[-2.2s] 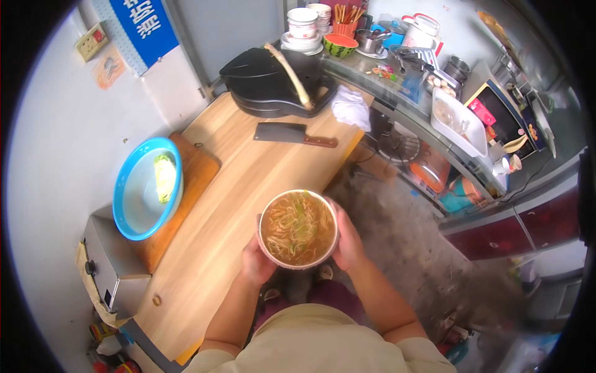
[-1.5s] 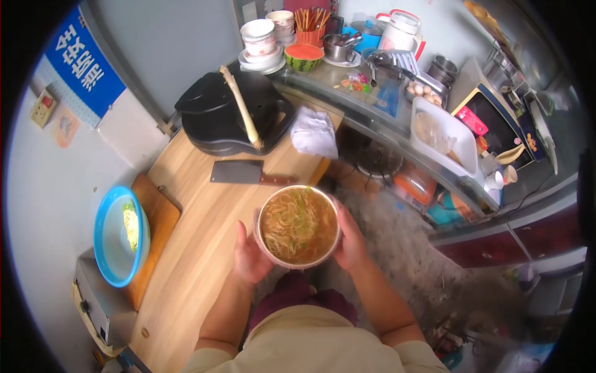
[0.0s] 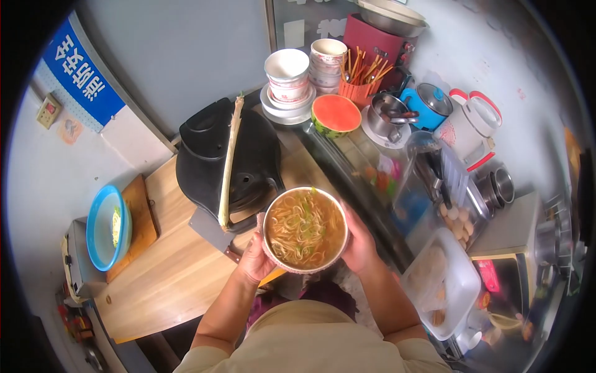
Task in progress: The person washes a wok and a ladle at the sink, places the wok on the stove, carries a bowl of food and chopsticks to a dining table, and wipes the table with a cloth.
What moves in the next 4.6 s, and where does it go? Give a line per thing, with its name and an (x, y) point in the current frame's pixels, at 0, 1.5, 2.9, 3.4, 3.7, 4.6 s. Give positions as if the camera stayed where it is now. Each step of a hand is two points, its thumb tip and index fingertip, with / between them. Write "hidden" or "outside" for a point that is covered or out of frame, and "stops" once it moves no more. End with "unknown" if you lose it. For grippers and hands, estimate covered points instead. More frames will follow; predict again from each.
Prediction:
bowl of noodle soup: (305, 230) (317, 200) (298, 183) (296, 191) (295, 197) (272, 224)
pair of reddish-brown chopsticks: hidden hidden (359, 54) (349, 131) (346, 143) (297, 285)
pinkish-tan cloth: (262, 224) (273, 199) (334, 204) (334, 212) (333, 215) (311, 249)
left hand: (254, 231)/(279, 218) (279, 203)/(292, 190) (262, 192)/(273, 180) (259, 200)/(269, 187) (257, 206)/(268, 193) (226, 225)/(248, 214)
right hand: (349, 211)/(334, 200) (377, 168)/(348, 170) (363, 36)/(368, 36) (350, 114)/(357, 109) (343, 129)/(349, 124) (311, 245)/(309, 251)

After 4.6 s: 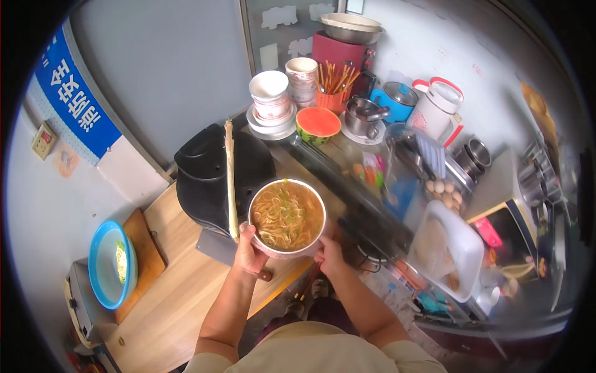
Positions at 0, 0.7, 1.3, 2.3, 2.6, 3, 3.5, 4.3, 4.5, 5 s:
bowl of noodle soup: (288, 217) (312, 269) (417, 347) outside outside outside hidden hidden hidden hidden
pair of reddish-brown chopsticks: (315, 272) (352, 296) (425, 371) outside outside hidden hidden hidden hidden hidden
pinkish-tan cloth: (325, 231) (358, 258) (443, 349) outside outside hidden hidden hidden hidden hidden
left hand: (251, 224)/(263, 214) (274, 264)/(292, 250) (402, 340)/(407, 328) (495, 365)/(488, 372) (508, 367)/outside outside unknown
right hand: (319, 235)/(319, 240) (361, 271)/(350, 268) (436, 359)/(432, 352) outside outside unknown

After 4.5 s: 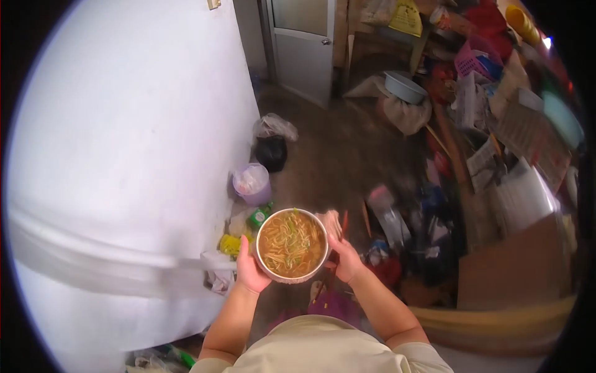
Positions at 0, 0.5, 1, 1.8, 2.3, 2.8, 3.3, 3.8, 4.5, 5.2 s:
bowl of noodle soup: (292, 245) (295, 119) (293, 75) (284, 40) (273, 28) (268, 22) (269, 3) outside outside (168, 12)
pair of reddish-brown chopsticks: (336, 254) (327, 129) (315, 78) (303, 42) (292, 26) (287, 21) (288, 2) outside outside (180, 7)
pinkish-tan cloth: (331, 224) (323, 107) (312, 67) (300, 35) (285, 21) (276, 15) outside outside outside (171, 9)
left hand: (242, 235)/(274, 231) (259, 109)/(283, 112) (268, 71)/(283, 73) (264, 39)/(277, 39) (252, 30)/(263, 29) (248, 24)/(259, 22) (249, 5)/(259, 3) outside outside (156, 18)/(162, 16)
right hand: (329, 235)/(325, 236) (324, 115)/(320, 117) (312, 70)/(310, 72) (300, 37)/(298, 39) (286, 21)/(285, 25) (279, 17)/(276, 21) outside/(276, 2) outside outside (172, 8)/(172, 11)

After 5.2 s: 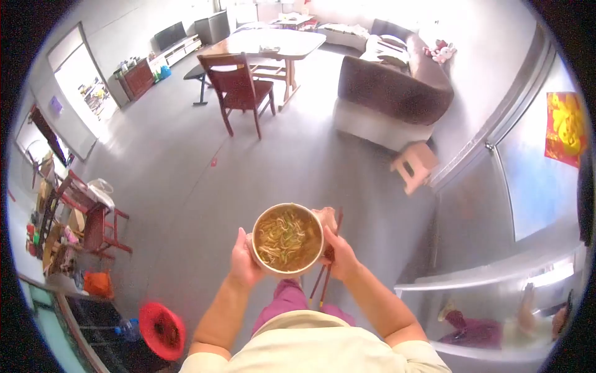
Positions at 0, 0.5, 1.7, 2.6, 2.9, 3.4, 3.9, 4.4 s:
bowl of noodle soup: (288, 240) (301, 116) (296, 52) (298, 53) (297, 53) (297, 54) (295, 52) (292, 51)
pair of reddish-brown chopsticks: (330, 258) (330, 123) (311, 53) (311, 52) (310, 53) (310, 53) (308, 51) (304, 50)
pinkish-tan cloth: (326, 219) (326, 104) (309, 47) (308, 49) stops
left hand: (240, 229)/(271, 227) (270, 107)/(290, 108) (281, 49)/(291, 49) (284, 52)/(292, 52) (282, 52)/(290, 52) stops
right hand: (327, 226)/(318, 232) (326, 106)/(321, 112) (308, 48)/(307, 50) (307, 49)/(307, 50) (306, 50)/(305, 52) (306, 49)/(305, 52) (304, 49)/(304, 50) (301, 47)/(301, 49)

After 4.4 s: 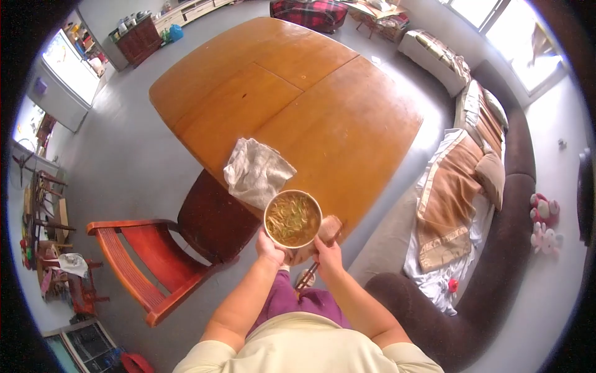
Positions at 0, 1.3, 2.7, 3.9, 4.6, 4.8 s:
bowl of noodle soup: (292, 219) (298, 198) stops
pair of reddish-brown chopsticks: (317, 263) (391, 182) (429, 153) (442, 99) (426, 93) (419, 95)
pinkish-tan cloth: (326, 231) (355, 187) (393, 137) (402, 88) (328, 103) (330, 126)
left hand: (264, 223)/(275, 216) (342, 236)/(343, 213) (402, 147)/(405, 135) (409, 92)/(405, 87) (324, 104)/(311, 101) (336, 136)/(324, 131)
right hand: (317, 236)/(317, 232) (384, 182)/(385, 183) (424, 149)/(419, 151) (436, 97)/(433, 100) (417, 88)/(414, 92) (409, 91)/(406, 95)

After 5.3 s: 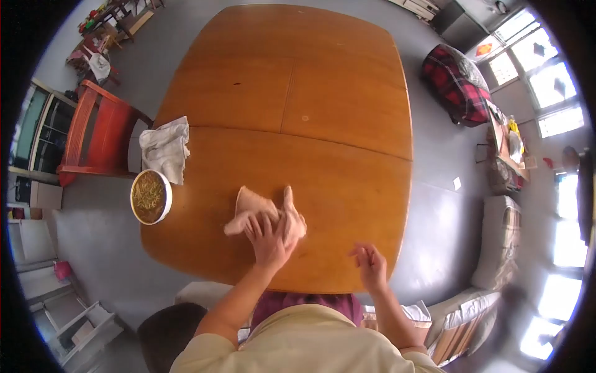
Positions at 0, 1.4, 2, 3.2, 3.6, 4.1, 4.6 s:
pair of reddish-brown chopsticks: (370, 261) (377, 256) (351, 233) (461, 237) (466, 197) (460, 122) (451, 77)
pinkish-tan cloth: (265, 214) (247, 253) (213, 149) (382, 236) (350, 175) (374, 107) (399, 107)
left hand: (295, 238)/(283, 214) (244, 260)/(232, 246) (213, 152)/(204, 144) (395, 245)/(388, 229) (356, 170)/(340, 163) (386, 107)/(368, 100) (402, 105)/(395, 96)
right hand: (361, 249)/(355, 244) (366, 249)/(357, 247) (336, 226)/(329, 223) (455, 233)/(448, 232) (459, 192)/(452, 191) (452, 115)/(446, 116) (445, 75)/(440, 78)

